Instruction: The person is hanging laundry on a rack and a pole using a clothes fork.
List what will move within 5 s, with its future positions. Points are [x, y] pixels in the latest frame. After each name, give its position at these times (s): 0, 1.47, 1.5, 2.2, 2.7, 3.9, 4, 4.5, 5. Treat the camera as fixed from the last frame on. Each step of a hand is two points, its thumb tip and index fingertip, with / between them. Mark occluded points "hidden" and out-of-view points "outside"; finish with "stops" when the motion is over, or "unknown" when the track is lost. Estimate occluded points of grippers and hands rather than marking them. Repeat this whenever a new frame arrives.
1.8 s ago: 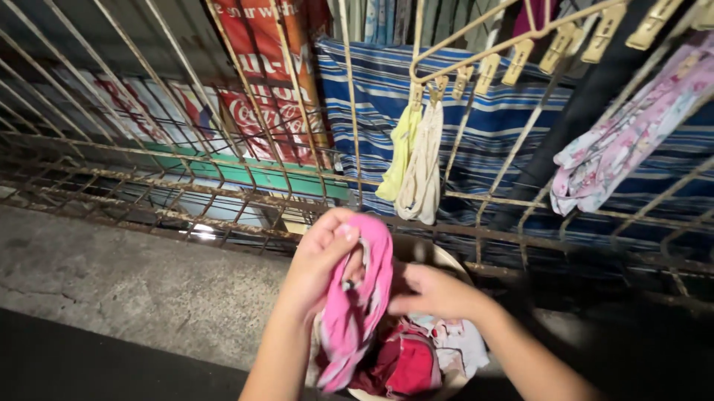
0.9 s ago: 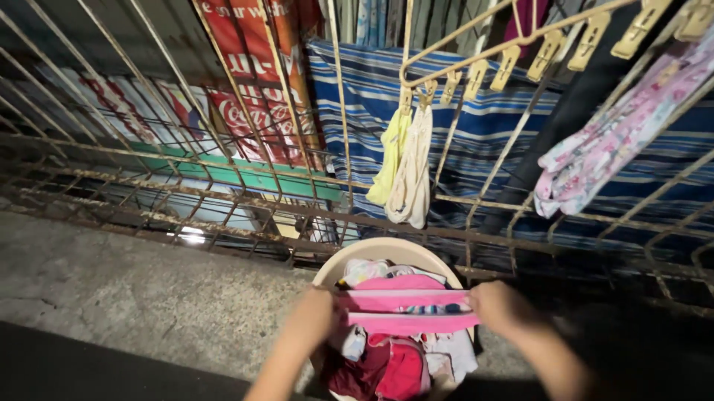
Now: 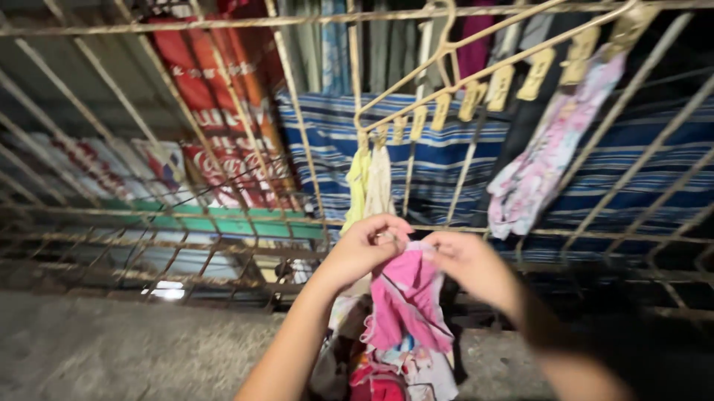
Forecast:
pink underwear: [406, 299] [541, 202] [541, 203] [525, 226] [481, 243] [446, 226] stops
beige clip hanger: [452, 80] [477, 66] [477, 68] [455, 95] stops
left hand: [401, 249]/[410, 235] [556, 94]/[556, 91] [559, 93]/[559, 90] [467, 238]/[486, 209] [468, 332]/[485, 280] [336, 347]/[332, 331] [347, 338]/[342, 320] [369, 381]/[366, 373] [354, 338]/[349, 333]
right hand: [428, 258]/[421, 255] [602, 76]/[569, 73] [599, 79]/[567, 74] [525, 216]/[536, 174] [498, 276]/[484, 249] [399, 366]/[387, 363] [395, 388]/[381, 383] [408, 297]/[399, 290] [418, 306]/[407, 294]

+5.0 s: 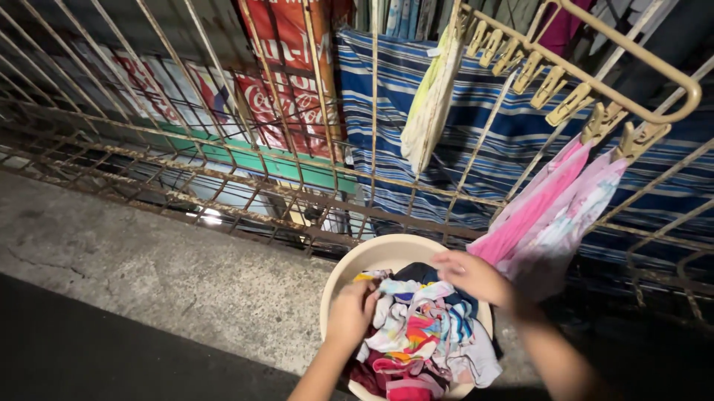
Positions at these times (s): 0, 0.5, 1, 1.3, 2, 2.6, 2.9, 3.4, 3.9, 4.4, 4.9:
white bra with pale pink straps: [471, 359] [471, 359] [471, 359] [415, 352] [425, 294] [391, 322] [395, 360] [404, 371] [348, 345] stops
navy bra with yellow trim: [424, 276] [424, 276] [424, 276] [424, 276] [424, 276] [424, 276] [424, 276] [424, 276] [377, 293] [367, 287] [368, 284]
red garment with pink trim: [411, 385] [389, 351] [365, 291] [383, 300] [386, 312] hidden hidden hidden hidden hidden hidden
maroon garment: [366, 379] [361, 374] [351, 327] [361, 335] [382, 375] stops
white and pink patterned garment: hidden hidden hidden hidden hidden hidden hidden hidden [404, 330] [432, 270] [418, 280]
left hand: [377, 298]/[373, 292] [374, 335]/[388, 313] [345, 274]/[357, 256] [363, 274]/[375, 250] [391, 331]/[386, 262] [355, 300]/[355, 274] [392, 308]/[398, 270] [369, 331]/[366, 310] [313, 298]/[313, 296] [314, 294]/[313, 292] [317, 296]/[317, 292]
right hand: [444, 278]/[434, 264] [444, 287]/[437, 267] [428, 284]/[406, 249] [433, 365]/[408, 321] [416, 263]/[409, 242] [422, 341]/[418, 287] [393, 334]/[390, 303] [413, 315]/[407, 295] [410, 338]/[414, 302] [453, 267]/[442, 245] [403, 334]/[400, 293]

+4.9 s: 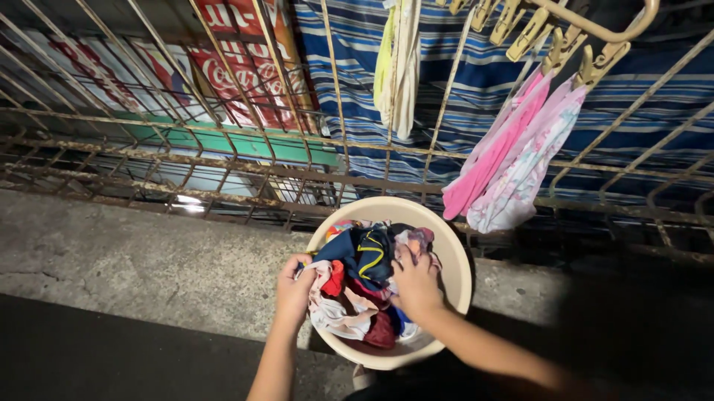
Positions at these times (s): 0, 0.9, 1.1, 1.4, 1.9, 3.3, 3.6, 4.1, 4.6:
blue striped garment: hidden hidden hidden hidden hidden [462, 235] [405, 259] [411, 253] [434, 295]
white bra with pale pink straps: [337, 310] [380, 332] [423, 351] [431, 350] [398, 358] [398, 358] [398, 358] [398, 358] hidden
navy bra with yellow trim: [360, 254] [397, 257] [449, 273] [438, 281] stops
red garment with pink trim: hidden [380, 307] [362, 291] stops
white and pink patterned garment: [413, 247] [441, 261] hidden hidden hidden hidden hidden hidden hidden
left hand: [314, 270]/[313, 266] [378, 300]/[375, 279] [435, 337]/[442, 310] [443, 338]/[446, 298] [323, 312]/[333, 291] [423, 246]/[406, 205] [382, 241]/[386, 224] [369, 239]/[371, 255] [453, 320]/[446, 286]
right hand: [400, 300]/[395, 261] [423, 313]/[420, 285] [471, 307]/[465, 304] [447, 297]/[436, 282] [397, 338]/[375, 318] [467, 227]/[462, 207] [445, 229]/[429, 218] [429, 236]/[410, 230] [464, 326]/[443, 306]

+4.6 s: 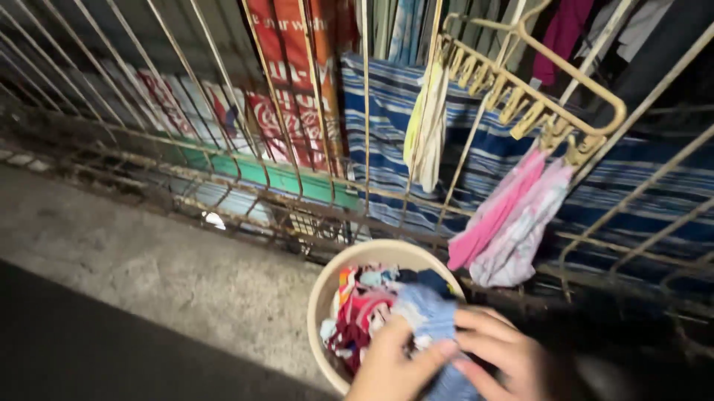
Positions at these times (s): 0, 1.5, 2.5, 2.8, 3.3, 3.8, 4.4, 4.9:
blue striped garment: [437, 329] [412, 118] [447, 151] [462, 140] [426, 124] [432, 138] [424, 132] [428, 127]
beige clip hanger: [515, 69] [509, 92] [528, 35] [522, 39] [535, 52] [538, 44] [538, 27] [539, 33]
left hand: [453, 353]/[449, 320] [408, 132]/[406, 133] [443, 161]/[439, 164] [435, 149]/[434, 147] [414, 123]/[424, 121] [420, 133]/[415, 133] [431, 135]/[427, 135] [426, 128]/[425, 130]
right hand: [463, 364]/[445, 341] [459, 80]/[463, 82] [471, 79]/[471, 74] [462, 77]/[463, 71] [445, 91]/[444, 93] [452, 88]/[440, 93] [446, 89]/[438, 85] [449, 102]/[443, 98]

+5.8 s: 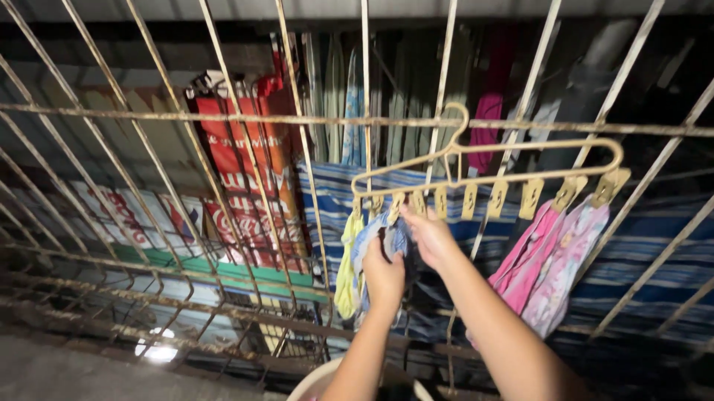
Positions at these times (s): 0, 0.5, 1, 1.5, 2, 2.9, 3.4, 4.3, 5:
blue striped garment: [382, 245] [387, 254] [418, 260] stops
white bra with pale pink straps: hidden outside outside outside [309, 367] [478, 293] [523, 264] [486, 234] [479, 214]
beige clip hanger: [454, 169] [480, 152] stops
left hand: [398, 252]/[381, 234] [389, 295]/[379, 268] outside outside/[333, 390] [344, 368]/[333, 339] [446, 258]/[456, 257] [511, 220]/[518, 212] [501, 210]/[502, 213] [487, 193]/[485, 188]
right hand: [403, 211]/[402, 204] [422, 281]/[427, 257] outside outside/[339, 399] [392, 400]/[380, 384] [491, 243]/[490, 236] [548, 171]/[528, 171] [538, 163]/[507, 168] [522, 148]/[494, 158]

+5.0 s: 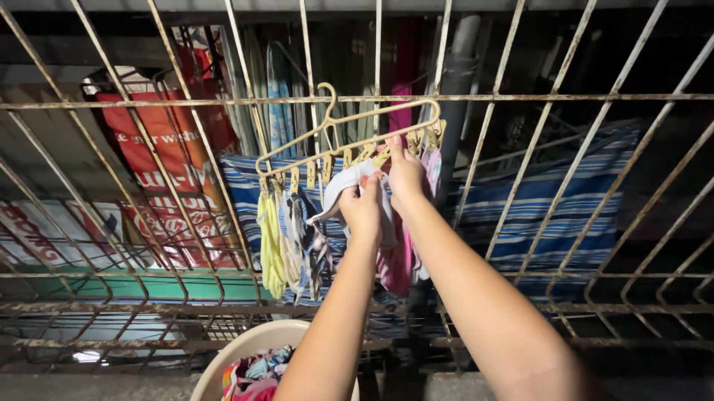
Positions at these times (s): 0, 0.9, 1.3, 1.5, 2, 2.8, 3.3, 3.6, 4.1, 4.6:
white bra with pale pink straps: [359, 189] [358, 189] [378, 199] [380, 200] [367, 206] stops
navy bra with yellow trim: [283, 335] [283, 335] [283, 335] [283, 335] [283, 335] [312, 379] [283, 360] [271, 342] [254, 311] [244, 349]
left hand: [373, 174]/[372, 170] [375, 180]/[373, 175] [373, 227]/[372, 217] [373, 228]/[375, 218] [280, 302]/[275, 278] [279, 374]/[282, 349] [288, 352]/[291, 334] [283, 315]/[287, 307] [254, 292]/[246, 270] [252, 331]/[260, 317]
right hand: [396, 135]/[379, 146] [381, 146]/[371, 161] [388, 195]/[400, 172] [393, 193]/[402, 175] [334, 287]/[328, 269] [320, 372]/[315, 353] [304, 353]/[284, 336] [312, 322]/[301, 310] [282, 291]/[275, 286] [265, 318]/[255, 309]

